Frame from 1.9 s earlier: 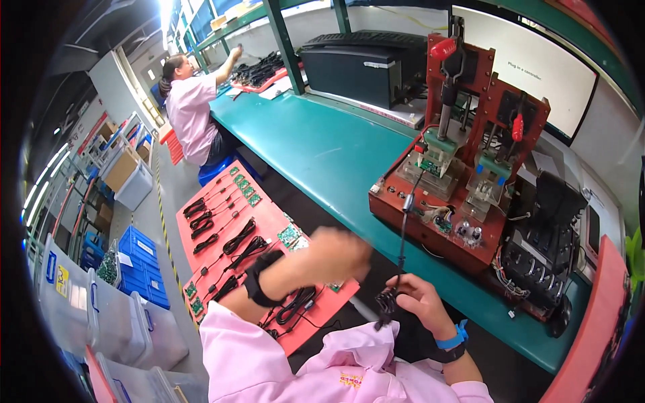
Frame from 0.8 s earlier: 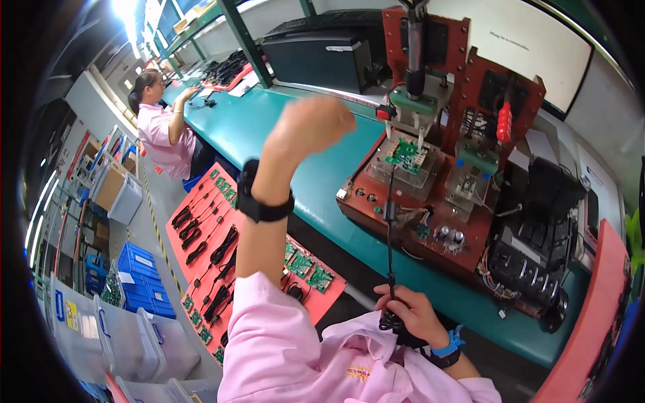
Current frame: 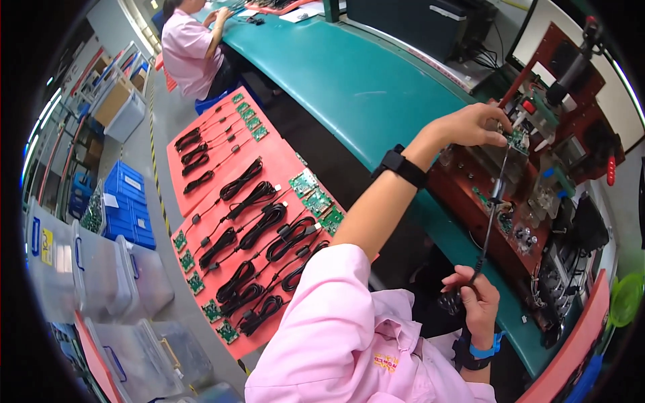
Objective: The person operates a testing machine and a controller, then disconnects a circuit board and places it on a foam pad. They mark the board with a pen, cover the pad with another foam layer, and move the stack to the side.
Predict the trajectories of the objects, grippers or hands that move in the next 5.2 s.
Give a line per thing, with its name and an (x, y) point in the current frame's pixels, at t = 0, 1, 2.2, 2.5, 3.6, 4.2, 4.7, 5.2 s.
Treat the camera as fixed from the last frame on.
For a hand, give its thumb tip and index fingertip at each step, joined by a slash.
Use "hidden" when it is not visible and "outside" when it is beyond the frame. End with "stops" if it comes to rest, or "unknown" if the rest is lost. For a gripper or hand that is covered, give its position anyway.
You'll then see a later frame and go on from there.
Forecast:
green circuit board with coiled black cable: (519, 141) (594, 217) (290, 157) (290, 168) stops
left hand: (500, 150)/(506, 132) (451, 320)/(468, 263) (202, 231)/(198, 217) (210, 232)/(207, 220) (223, 229)/(216, 221) (478, 299)/(460, 293) (504, 311)/(493, 306) (488, 308)/(484, 305)
right hand: (460, 290)/(454, 273) (608, 316)/(607, 269) (300, 154)/(302, 158) (297, 171)/(300, 152) (297, 212)/(294, 201) (554, 341)/(556, 341) (605, 326)/(608, 322) (584, 285)/(585, 285)

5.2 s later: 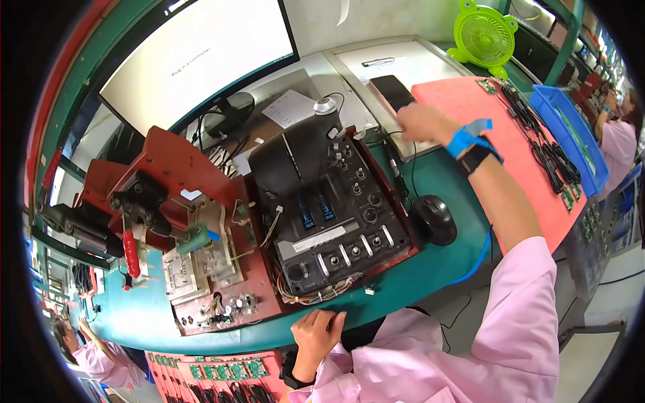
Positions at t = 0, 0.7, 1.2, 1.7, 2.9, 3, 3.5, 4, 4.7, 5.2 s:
white marker pen with red tip: (393, 164) hidden hidden (408, 313) (248, 367) (250, 365) (248, 360) (230, 362) (200, 362) (187, 363)
left hand: (341, 314)/(332, 321) (345, 303)/(333, 316) (347, 295)/(335, 305) (315, 392)/(315, 398) outside outside outside outside stops
right hand: (407, 136)/(410, 131) (407, 192)/(398, 179) (425, 136)/(413, 132) (427, 348)/(437, 324) (245, 376)/(243, 373) (245, 374)/(243, 370) (242, 368)/(240, 365) (226, 370)/(226, 367) (199, 372)/(199, 369) (189, 373)/(189, 368)

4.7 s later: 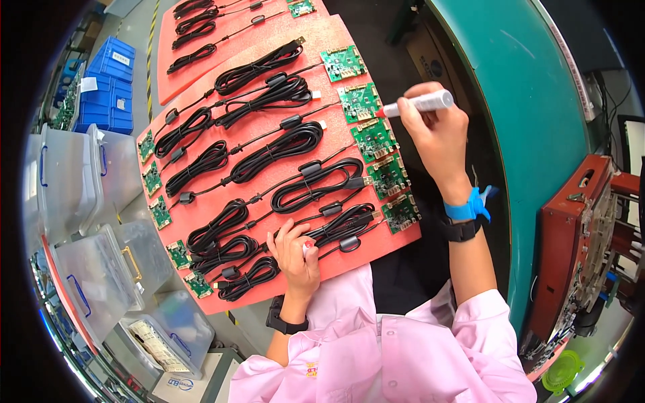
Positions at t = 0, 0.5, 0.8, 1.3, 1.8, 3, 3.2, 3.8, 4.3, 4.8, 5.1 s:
white marker pen with red tip: (417, 104) (388, 55) (362, 29) (234, 159) (190, 294) (139, 218) (143, 203) (135, 165) (125, 132) (122, 130) (137, 213)
white and red marker cap: (308, 247) (310, 245) (311, 243) (296, 301) hidden hidden hidden hidden hidden hidden hidden
left hand: (312, 243)/(312, 243) (314, 242)/(311, 243) (315, 240)/(313, 240) (310, 303)/(304, 300) (316, 277)/(311, 277) (327, 282)/(322, 276) (327, 282)/(321, 276) (325, 282)/(319, 276) (324, 279)/(318, 273) (319, 275)/(313, 269) (312, 272)/(307, 266)
right hand: (398, 101)/(404, 101) (368, 57)/(379, 60) (348, 35)/(358, 37) (220, 166)/(226, 160) (190, 300)/(189, 293) (139, 225)/(141, 217) (143, 212)/(146, 204) (132, 172)/(141, 164) (121, 142)/(130, 131) (120, 143)/(129, 134) (142, 225)/(130, 186)

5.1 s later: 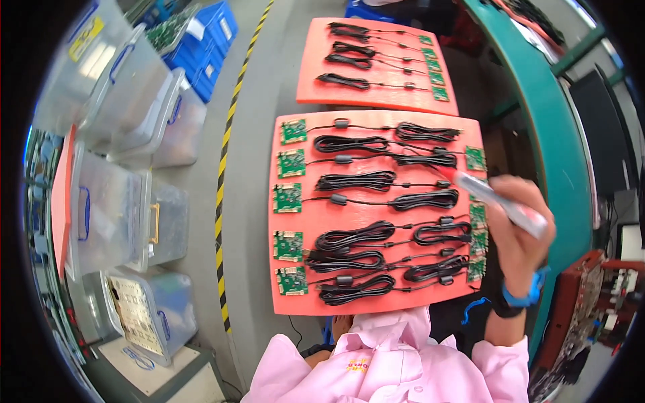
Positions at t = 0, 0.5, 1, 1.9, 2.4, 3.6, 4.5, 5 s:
white marker pen with red tip: (496, 200) outside (517, 398) outside hidden hidden hidden hidden
white and red marker cap: hidden (377, 318) (503, 360) outside hidden hidden hidden hidden
left hand: (357, 308)/(354, 301) (379, 323)/(379, 316) (498, 360)/(509, 360) (505, 381)/(507, 381) (535, 337)/(530, 333) (530, 329)/(525, 326) (534, 343)/(528, 336) (512, 353)/(503, 350)
right hand: (487, 207)/(497, 187) outside (519, 402)/(519, 398) outside (536, 398)/(537, 394) unknown

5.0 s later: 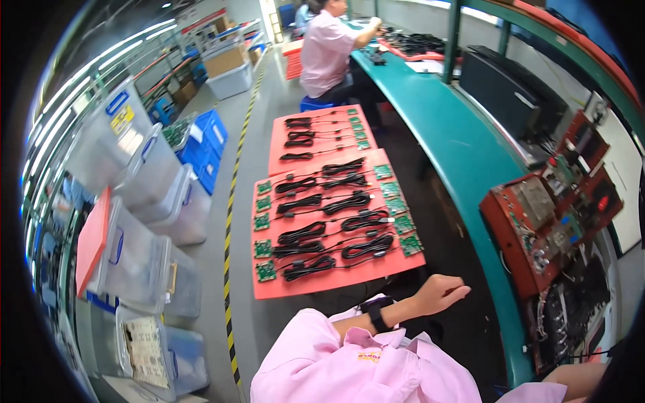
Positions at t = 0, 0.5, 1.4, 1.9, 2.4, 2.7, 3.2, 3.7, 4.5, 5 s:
pink foam tray with compartments on one side: hidden (288, 61) (297, 173) (261, 158) (314, 187) (343, 207) (341, 227) (344, 224) (355, 220) (375, 224)
left hand: (466, 289)/(459, 293) (246, 271)/(256, 276) (237, 239)/(228, 224) (188, 256)/(204, 226) (201, 251)/(203, 237) (192, 255)/(195, 241) (221, 257)/(225, 253) (238, 262)/(241, 263) (337, 222)/(329, 200) unknown

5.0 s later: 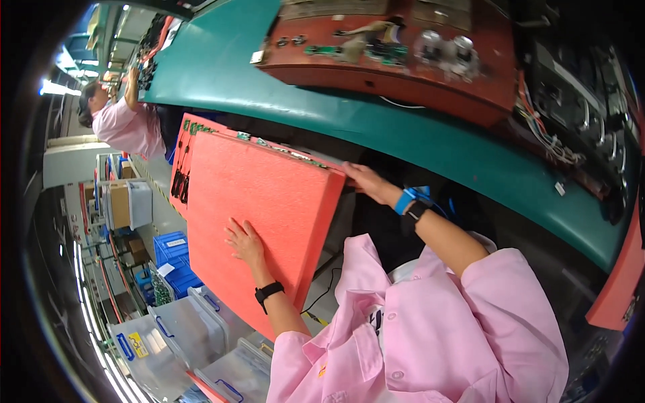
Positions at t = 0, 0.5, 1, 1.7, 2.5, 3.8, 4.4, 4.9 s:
pink foam tray with compartments on one side: (257, 222) (253, 224) (255, 223) (302, 178) stops
pink foam pad carrying a few cabled boards: (620, 282) (620, 282) (620, 282) (620, 282) (620, 282) (634, 228) hidden (639, 177)
right hand: (341, 163)/(338, 169) (336, 191)/(335, 190) (327, 174)/(331, 165) (577, 301)/(580, 294) unknown

